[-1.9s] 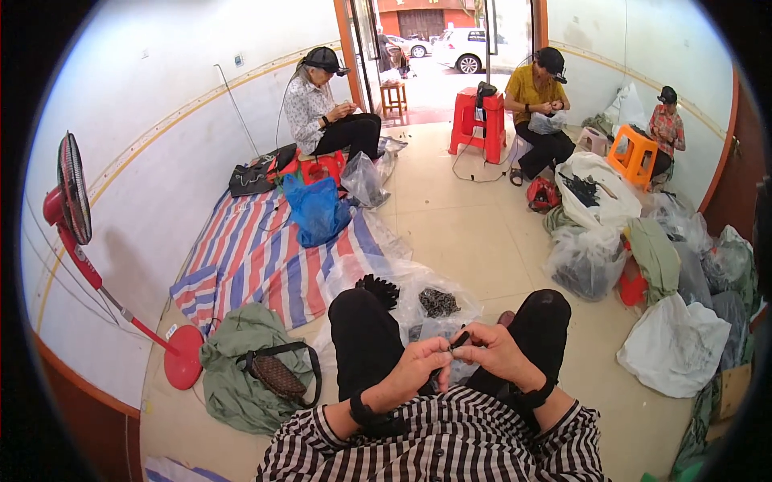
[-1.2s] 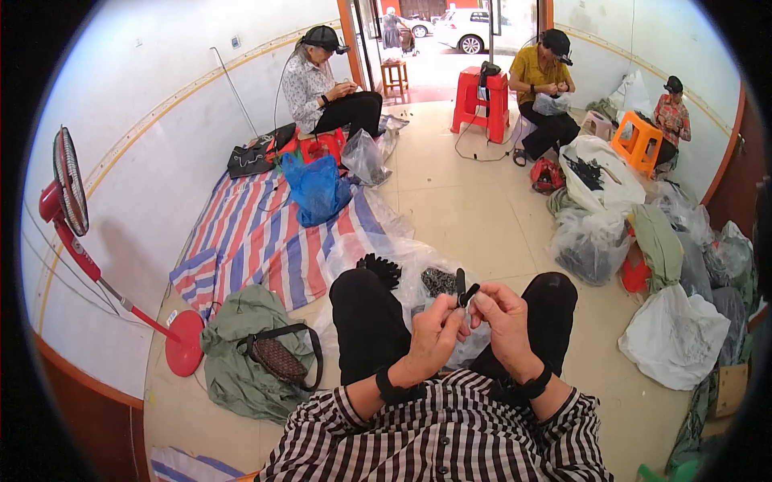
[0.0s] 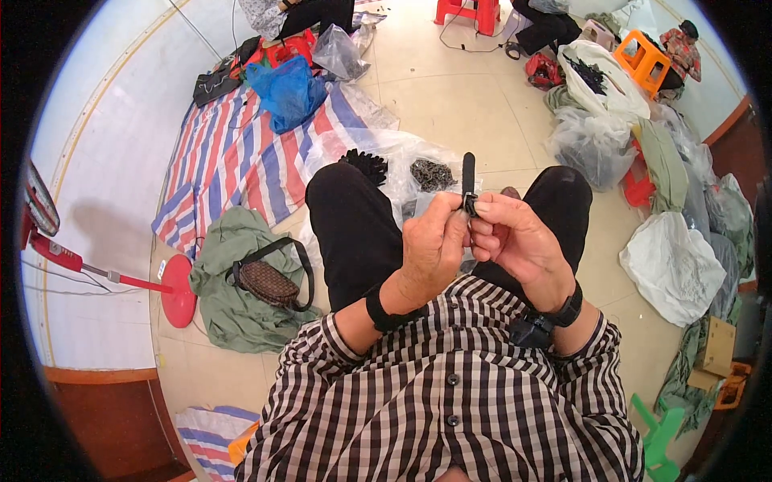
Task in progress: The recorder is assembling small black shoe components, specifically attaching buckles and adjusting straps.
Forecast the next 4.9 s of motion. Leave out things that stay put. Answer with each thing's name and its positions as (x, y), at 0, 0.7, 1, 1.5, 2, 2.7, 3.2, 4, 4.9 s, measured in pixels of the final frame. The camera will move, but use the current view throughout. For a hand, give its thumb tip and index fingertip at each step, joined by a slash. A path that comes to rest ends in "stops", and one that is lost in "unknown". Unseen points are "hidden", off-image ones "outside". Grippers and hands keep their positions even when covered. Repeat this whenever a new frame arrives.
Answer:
black strap with metal buckle: (469, 194) (471, 218) (475, 229) (472, 246) (471, 258) (432, 215) (329, 175) hidden hidden
left hand: (462, 211)/(467, 208) (467, 230)/(469, 226) (464, 240)/(468, 232) (462, 256)/(472, 256) (457, 273)/(468, 270) (405, 227)/(412, 232) (322, 189)/(325, 187) (302, 166)/(309, 160) (425, 164)/(434, 164)
right hand: (485, 203)/(484, 215) (489, 217)/(474, 207) (484, 235)/(479, 220) (488, 234)/(483, 240) (489, 236)/(492, 235) (445, 202)/(449, 202) (463, 216)/(462, 219) (457, 218)/(460, 225) (457, 253)/(455, 242)

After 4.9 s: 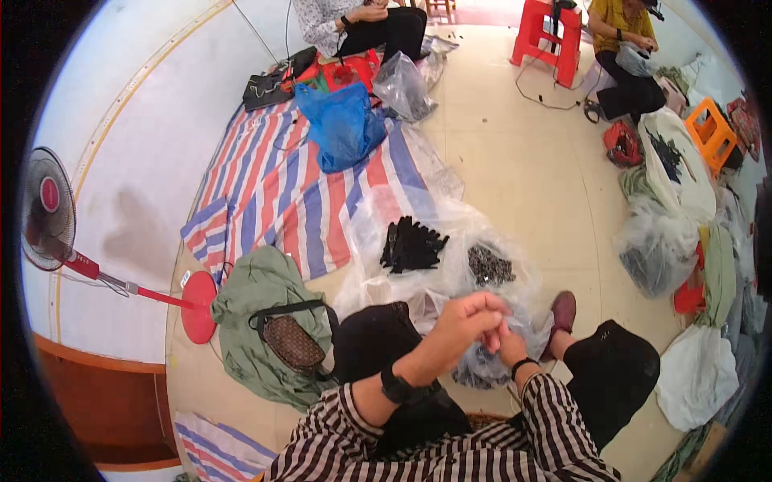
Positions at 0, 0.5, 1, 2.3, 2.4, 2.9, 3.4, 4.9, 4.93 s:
bundle of black straps: hidden hidden hidden (524, 367) (532, 369) (527, 373) (509, 366) (517, 381) (514, 383)
left hand: (497, 315)/(506, 313) (501, 314)/(512, 314) (504, 319)/(514, 317) (504, 303)/(511, 299) (514, 331)/(518, 324) (515, 382)/(514, 384) (506, 380)/(511, 385) (509, 382)/(525, 363) (509, 386)/(527, 367)
right hand: (497, 344)/(498, 331) (489, 350)/(496, 332) (494, 344)/(501, 333) (531, 372)/(530, 375) (540, 374)/(536, 376) (540, 374)/(531, 370) (560, 362)/(549, 358) (532, 353)/(521, 356) (528, 355)/(519, 357)

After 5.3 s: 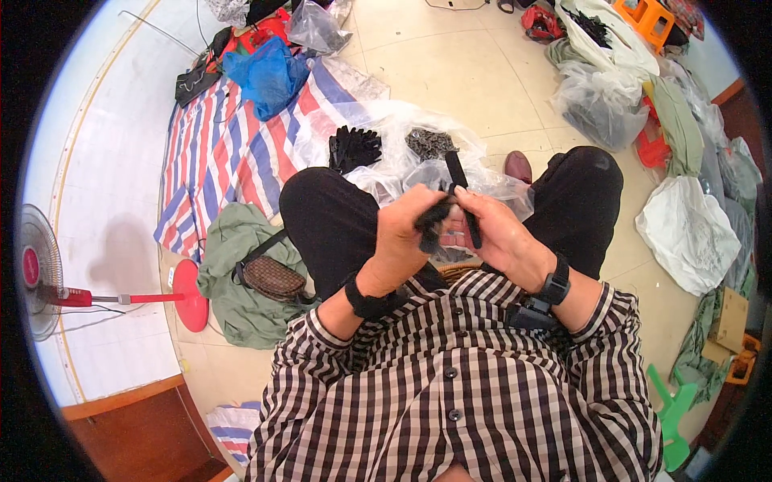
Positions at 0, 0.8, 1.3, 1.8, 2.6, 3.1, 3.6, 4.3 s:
bundle of black straps: (437, 219) (392, 166) (328, 108) (319, 141) (312, 156) (317, 154) (314, 143) (378, 114)
left hand: (451, 212)/(449, 197) (425, 180)/(421, 193) (360, 107)/(377, 128) (345, 146)/(358, 144) (331, 159)/(349, 166) (335, 156)/(355, 162) (339, 143)/(357, 150) (395, 122)/(403, 133)
right hand: (458, 185)/(445, 199) (436, 178)/(434, 180) (416, 106)/(416, 115) (451, 153)/(449, 156) (440, 173)/(445, 169) (443, 174)/(444, 172) (451, 164)/(452, 165) (439, 133)/(433, 139)

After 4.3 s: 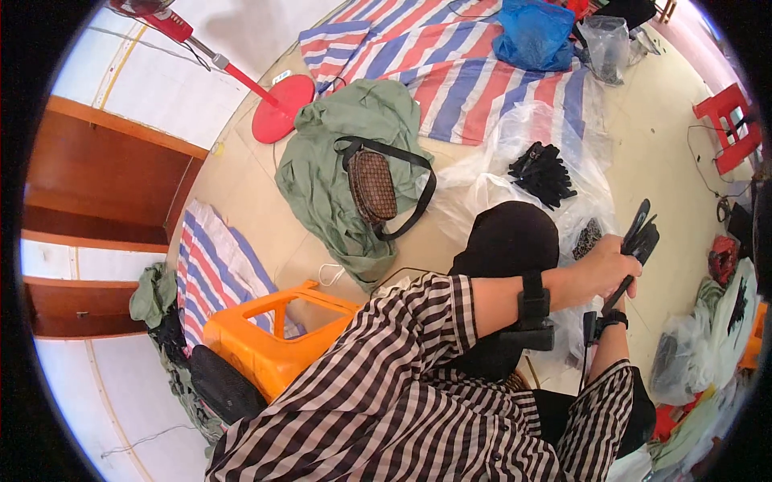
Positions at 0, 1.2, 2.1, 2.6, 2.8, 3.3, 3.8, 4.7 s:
bundle of black straps: (637, 243) (641, 313) (621, 297) stops
small metal buckle: hidden (633, 344) (615, 335) (617, 331) (618, 332) (619, 329) (612, 330) (621, 328)
left hand: (637, 268)/(631, 282) (628, 348)/(619, 348) (616, 330)/(613, 332) (617, 330)/(610, 331) (618, 326)/(608, 329) (610, 328)/(605, 336) (615, 323)/(608, 333) (612, 322)/(611, 326)
right hand: (613, 256)/(605, 252) (625, 349)/(635, 334) (612, 346)/(620, 331) (610, 343)/(624, 332) (610, 339)/(625, 328) (616, 339)/(622, 327) (614, 344)/(621, 334) (617, 338)/(625, 323)

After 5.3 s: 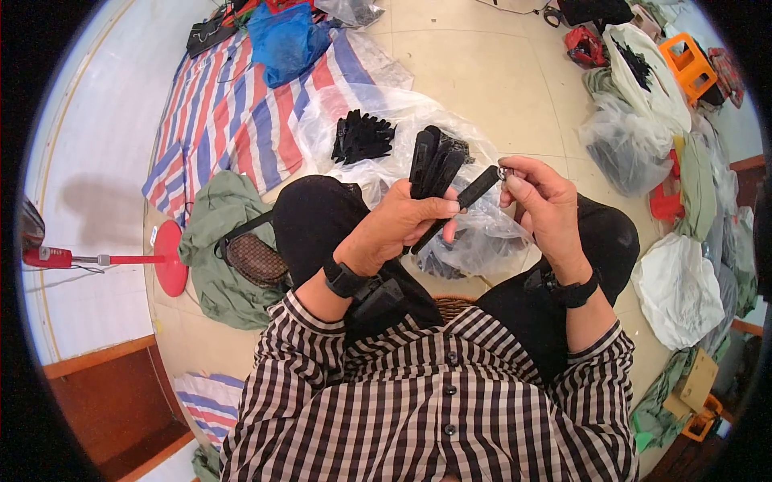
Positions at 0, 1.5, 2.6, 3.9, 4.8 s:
bundle of black straps: (434, 169) (443, 182) (443, 178) (413, 174) (430, 247)
single black strap: (468, 196) (467, 221) (479, 205) (483, 218) (493, 307)
small metal buckle: (503, 172) (484, 213) (479, 206) (487, 219) (484, 296)
left hand: (456, 204)/(457, 202) (460, 218)/(463, 222) (473, 204)/(476, 208) (448, 198)/(448, 206) (476, 311)/(458, 298)
right hand: (509, 182)/(500, 165) (493, 216)/(482, 198) (484, 205)/(469, 197) (476, 222)/(487, 205) (477, 306)/(489, 291)

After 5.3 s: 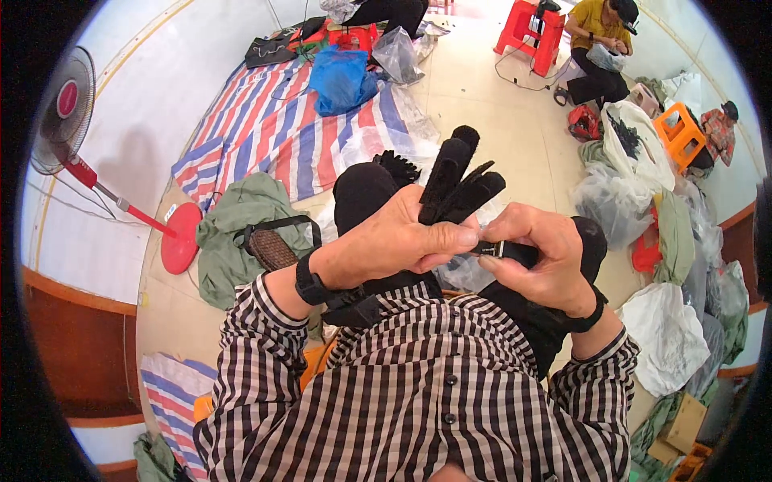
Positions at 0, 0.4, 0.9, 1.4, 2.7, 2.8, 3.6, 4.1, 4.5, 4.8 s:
bundle of black straps: (455, 183) (442, 202) (443, 211) (434, 212) (463, 227) (465, 232) (468, 236) (461, 232) (454, 227) (460, 226)
single black strap: (503, 249) (489, 264) (499, 276) (500, 271) (489, 276) (488, 277) (478, 268) (471, 282) (479, 280) (499, 272)
small metal buckle: (498, 249) (480, 262) (493, 276) (499, 270) (478, 274) (477, 276) (475, 269) (473, 282) (484, 279) (488, 273)
left hand: (480, 234)/(470, 238) (468, 248)/(456, 255) (467, 269)/(465, 269) (472, 262)/(459, 268) (463, 279)/(460, 266) (461, 279)/(459, 268) (465, 270)/(463, 267) (467, 277)/(459, 292) (471, 273)/(466, 286) (475, 268)/(473, 282)
right hand: (484, 259)/(494, 239) (478, 266)/(485, 250) (483, 289)/(486, 268) (484, 285)/(492, 262) (479, 284)/(481, 263) (479, 285)/(481, 265) (483, 273)/(484, 266) (481, 284)/(487, 279) (488, 285)/(489, 276) (488, 291)/(491, 266)

